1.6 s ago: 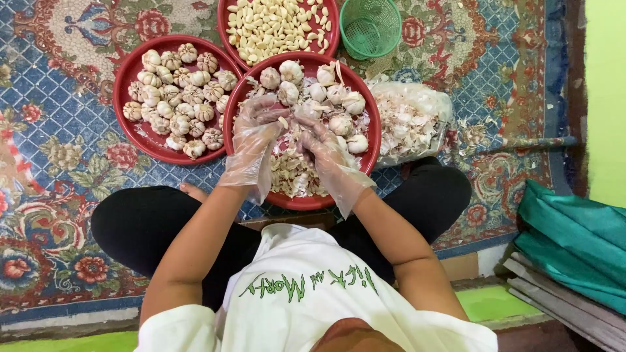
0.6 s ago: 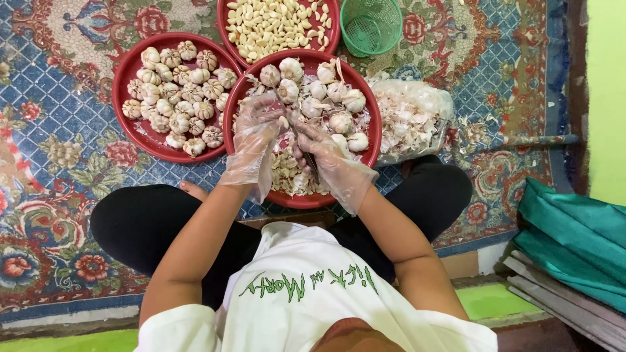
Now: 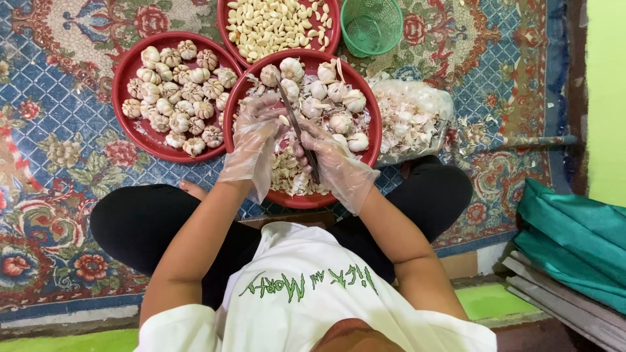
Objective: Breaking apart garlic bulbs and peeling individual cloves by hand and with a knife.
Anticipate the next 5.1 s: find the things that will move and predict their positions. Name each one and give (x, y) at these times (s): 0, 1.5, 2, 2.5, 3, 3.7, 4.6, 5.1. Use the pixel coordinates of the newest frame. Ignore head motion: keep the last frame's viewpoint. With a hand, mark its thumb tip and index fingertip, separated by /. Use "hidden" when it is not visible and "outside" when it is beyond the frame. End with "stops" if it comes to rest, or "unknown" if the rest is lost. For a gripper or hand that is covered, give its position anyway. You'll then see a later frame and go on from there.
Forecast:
small kitchen knife: (298, 134) (327, 153) (335, 150) (315, 141) (300, 148) stops
garlic clove: hidden hidden (276, 103) (287, 119) (291, 126) (291, 134) (280, 139) (287, 137)
left hand: (281, 119)/(270, 98) (251, 24)/(269, 23) (274, 105)/(277, 88) (281, 117)/(279, 115) (288, 133)/(289, 121) (299, 138)/(297, 128) (289, 134)/(292, 129) (298, 141)/(293, 128)
right hand: (304, 132)/(296, 117) (330, 151)/(322, 142) (322, 162)/(317, 154) (315, 151)/(309, 132) (301, 152)/(298, 127) (307, 151)/(303, 130) (295, 154)/(294, 129) (300, 149)/(297, 131)

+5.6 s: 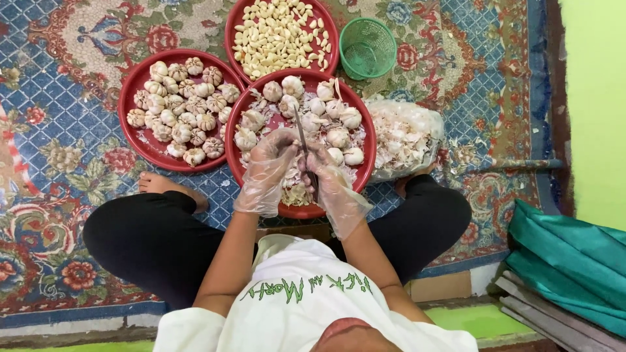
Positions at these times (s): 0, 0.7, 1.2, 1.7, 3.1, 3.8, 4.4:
left hand: (300, 149)/(300, 140) (281, 136)/(283, 130) (293, 142)/(298, 136) (294, 142)/(302, 135) (291, 143)/(294, 133) (288, 143)/(286, 126) (290, 150)/(297, 134)
right hand: (311, 154)/(307, 145) (308, 153)/(307, 136) (310, 153)/(303, 140) (311, 151)/(306, 141) (307, 152)/(305, 137) (297, 160)/(299, 136) (304, 154)/(301, 136)

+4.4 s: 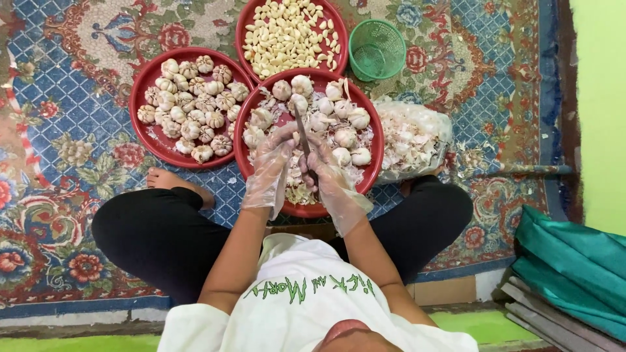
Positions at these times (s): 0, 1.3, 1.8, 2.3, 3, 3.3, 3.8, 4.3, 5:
left hand: (298, 148)/(306, 131) (291, 138)/(293, 124) (290, 140)/(291, 128) (295, 137)/(297, 128) (296, 141)/(292, 128) (291, 134)/(285, 121) (300, 139)/(295, 132) (298, 142)/(296, 132) (293, 142)/(287, 128)
right hand: (311, 152)/(309, 134) (308, 146)/(301, 132) (309, 148)/(303, 136) (309, 149)/(303, 135) (311, 146)/(306, 133) (312, 148)/(309, 133) (304, 150)/(306, 130) (310, 150)/(306, 140) (299, 155)/(295, 139)

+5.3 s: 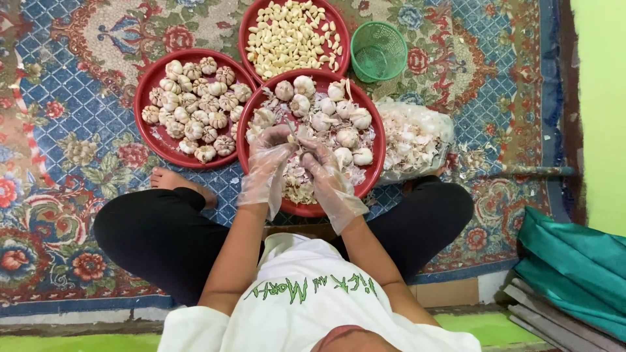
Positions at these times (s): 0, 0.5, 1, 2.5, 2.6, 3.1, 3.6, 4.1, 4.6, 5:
left hand: (300, 147)/(291, 133) (291, 147)/(292, 126) (298, 142)/(295, 136) (299, 146)/(295, 130) (301, 146)/(299, 132) (298, 149)/(294, 140) (289, 140)/(283, 136) (293, 148)/(293, 137) (291, 136)/(287, 128) (303, 133)/(297, 130)
right hand: (304, 154)/(300, 140) (320, 146)/(312, 138) (313, 151)/(308, 142) (314, 151)/(311, 138) (314, 151)/(312, 137) (318, 149)/(316, 137) (316, 150)/(311, 136) stops

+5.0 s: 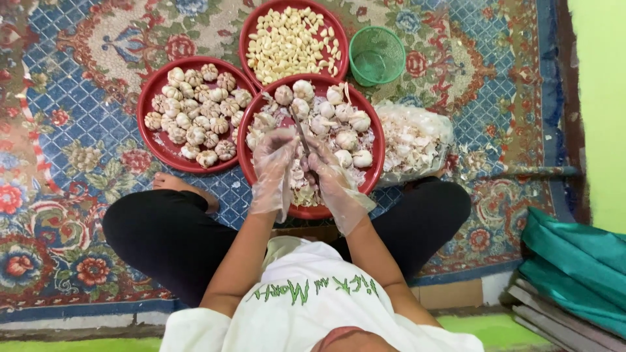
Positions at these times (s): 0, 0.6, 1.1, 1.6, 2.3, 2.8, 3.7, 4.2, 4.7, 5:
small kitchen knife: (305, 149) (307, 150) (305, 152) (308, 153) (306, 151) (310, 148) (304, 151) (308, 148) (332, 160) (336, 150)
left hand: (301, 135)/(295, 133) (299, 139)/(296, 134) (299, 141)/(299, 131) (300, 141)/(299, 137) (305, 139)/(299, 136) (292, 142)/(288, 137) (299, 144)/(296, 136) (292, 139)/(287, 136) (279, 49)/(291, 49) (290, 103)/(297, 71)
right hand: (313, 153)/(306, 137) (313, 150)/(306, 138) (305, 152)/(301, 134) (310, 152)/(306, 136) (311, 151)/(307, 140) (317, 149)/(313, 142) (306, 153)/(301, 137) (314, 146)/(309, 133) (336, 152)/(331, 143) (341, 142)/(336, 131)

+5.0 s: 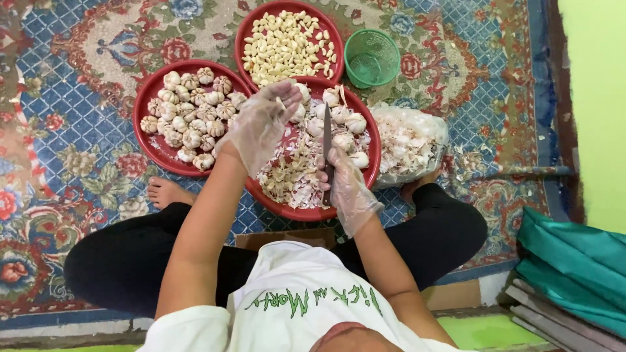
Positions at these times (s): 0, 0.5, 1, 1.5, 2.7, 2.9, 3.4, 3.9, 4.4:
small kitchen knife: (327, 156) (307, 141) (299, 136) (306, 135) (308, 141) (302, 141) (298, 143) (301, 142) (333, 162)
garlic clove: (280, 102) (291, 114) (290, 117) (295, 119) (292, 125) (290, 125) (287, 127) (289, 129) hidden
left hand: (278, 112)/(285, 80) (294, 126)/(287, 85) (290, 125)/(281, 85) (290, 124)/(279, 98) (293, 123)/(279, 101) (292, 123)/(281, 104) (291, 134)/(278, 116) (289, 127)/(284, 120) (269, 136)/(271, 129)
right hand: (331, 148)/(326, 138) (304, 138)/(301, 114) (301, 134)/(301, 116) (307, 133)/(307, 115) (312, 136)/(306, 123) (307, 139)/(302, 123) (302, 139)/(298, 125) (303, 141)/(301, 122) (334, 152)/(329, 146)

